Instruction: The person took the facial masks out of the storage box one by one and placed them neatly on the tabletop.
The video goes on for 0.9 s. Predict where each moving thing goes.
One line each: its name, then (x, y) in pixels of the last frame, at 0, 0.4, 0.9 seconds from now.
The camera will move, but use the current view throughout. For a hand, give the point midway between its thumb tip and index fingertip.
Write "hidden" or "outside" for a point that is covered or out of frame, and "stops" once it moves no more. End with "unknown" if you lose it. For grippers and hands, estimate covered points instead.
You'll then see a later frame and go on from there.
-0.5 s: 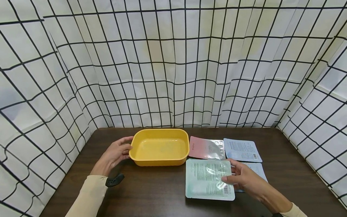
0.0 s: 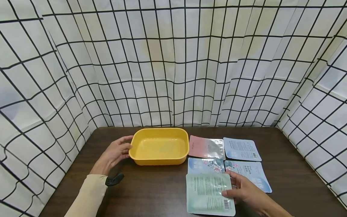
mint green facial mask packet: (210, 193) (211, 200) (210, 203)
right hand: (213, 181) (215, 190) (216, 192)

